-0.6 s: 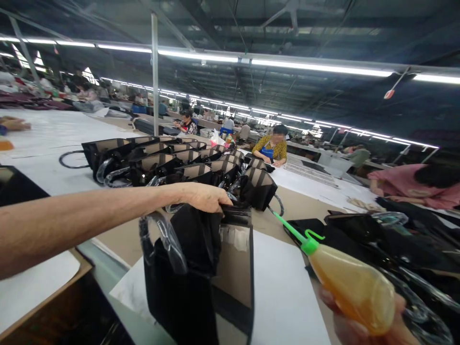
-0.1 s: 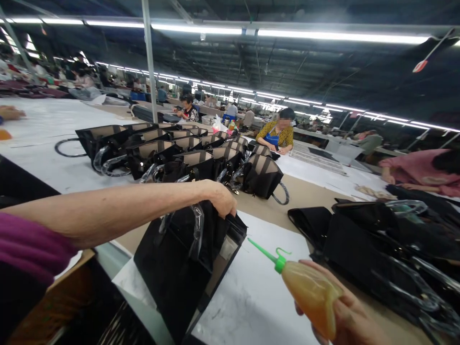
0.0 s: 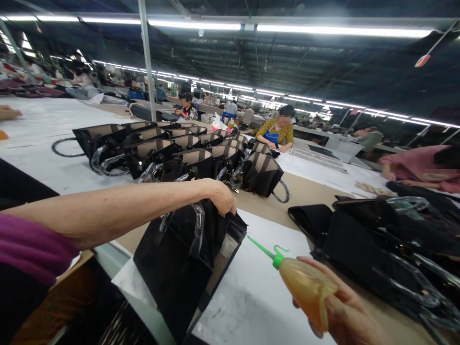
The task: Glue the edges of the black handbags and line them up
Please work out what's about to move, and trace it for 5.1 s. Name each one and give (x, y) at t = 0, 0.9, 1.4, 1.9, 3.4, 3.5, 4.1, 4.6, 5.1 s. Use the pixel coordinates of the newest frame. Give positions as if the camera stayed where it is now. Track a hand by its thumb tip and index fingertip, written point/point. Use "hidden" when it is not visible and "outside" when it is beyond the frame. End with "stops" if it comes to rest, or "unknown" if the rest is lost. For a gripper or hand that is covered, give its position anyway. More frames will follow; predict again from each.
black handbag with tan side panels: (188, 264) (189, 263) (188, 264) (188, 263) (189, 260) (189, 261) (186, 262) (184, 254) (175, 272)
glue bottle with green nozzle: (303, 287) (291, 287) (290, 287) (287, 288) (266, 321) (263, 327) outside (260, 304) (251, 273)
left hand: (221, 215)/(225, 226) (222, 215)/(224, 225) (223, 215)/(225, 227) (222, 215)/(228, 227) (221, 216)/(225, 231) (220, 216)/(226, 230) (218, 216)/(224, 229) (187, 228)/(205, 224) (163, 266)/(188, 252)
right hand: (327, 291)/(300, 261) (301, 299)/(286, 262) (300, 290)/(285, 262) (301, 286)/(283, 264) (276, 318)/(260, 295) (272, 323)/(256, 299) outside/(242, 320) (272, 302)/(257, 278) (256, 273)/(248, 258)

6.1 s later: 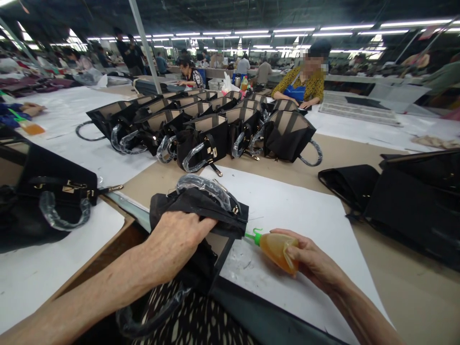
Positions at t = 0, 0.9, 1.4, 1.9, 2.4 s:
glue bottle with green nozzle: (277, 251) (276, 256) (271, 284) (270, 298) (268, 321)
left hand: (184, 242)/(204, 228) (185, 241)/(201, 234) stops
right hand: (288, 249)/(271, 234) (287, 253)/(270, 240) (282, 277)/(262, 260) (282, 289)/(261, 270) (281, 311)/(257, 290)

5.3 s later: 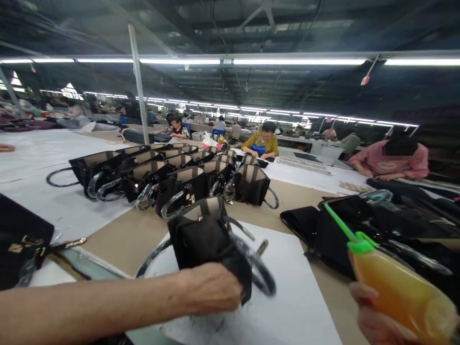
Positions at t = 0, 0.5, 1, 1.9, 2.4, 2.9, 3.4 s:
black handbag with tan side panels: (208, 249) (213, 253) (219, 259) (217, 244) (203, 262) (207, 264) (211, 262)
glue bottle with green nozzle: hidden (293, 261) (278, 259) (319, 265) (279, 240) (253, 215) (250, 217)

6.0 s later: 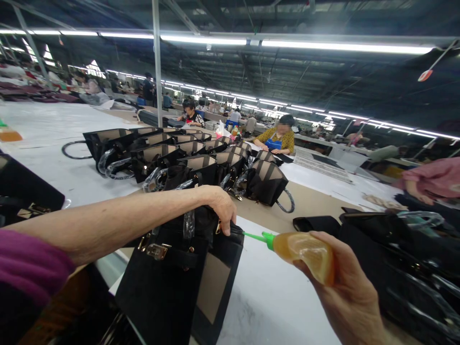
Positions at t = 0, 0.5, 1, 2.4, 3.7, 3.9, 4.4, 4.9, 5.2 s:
black handbag with tan side panels: (183, 278) (183, 281) (184, 288) (186, 293) (174, 268) (173, 270) (170, 276) (169, 280) (167, 282)
glue bottle with green nozzle: (303, 254) (305, 256) (297, 268) (277, 334) (257, 268) (258, 270) (254, 274) (254, 281) (253, 282)
left hand: (227, 236)/(228, 238) (226, 237)/(229, 238) (228, 240)/(229, 239) (230, 245)/(228, 244) (206, 249)/(209, 242) (204, 251)/(207, 244) (199, 257)/(204, 249) (199, 263)/(204, 254) (197, 266)/(203, 255)
right hand: (300, 260)/(311, 239) (301, 260)/(312, 241) (295, 271)/(303, 251) (275, 339)/(278, 307) (256, 267)/(264, 257) (257, 268)/(264, 258) (253, 273)/(260, 263) (254, 277)/(258, 267) (254, 278)/(257, 270)

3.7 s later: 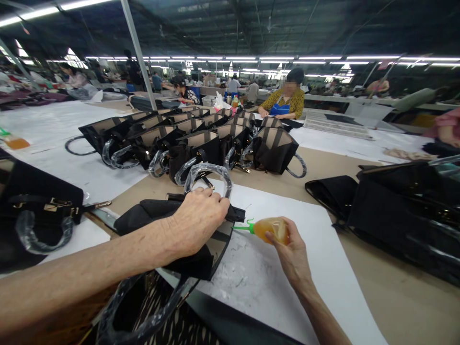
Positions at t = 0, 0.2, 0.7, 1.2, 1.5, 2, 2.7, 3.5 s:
black handbag with tan side panels: (188, 238) (187, 239) (185, 245) (185, 248) (184, 250) (184, 251) (184, 255) (184, 256)
glue bottle with green nozzle: (270, 230) (271, 232) (268, 236) (268, 241) (267, 243) (267, 253) (266, 271) (271, 281)
left hand: (216, 218)/(219, 212) (215, 221)/(217, 214) (211, 226)/(215, 219) (211, 232)/(215, 223) (210, 234)/(215, 224) (210, 236)/(215, 227) (211, 239)/(214, 229) (211, 242)/(214, 230)
right hand: (269, 229)/(276, 220) (271, 230)/(277, 221) (267, 235)/(273, 226) (268, 238)/(272, 230) (268, 239)/(270, 232) (269, 250)/(269, 240) (266, 269)/(266, 255) (271, 273)/(268, 263)

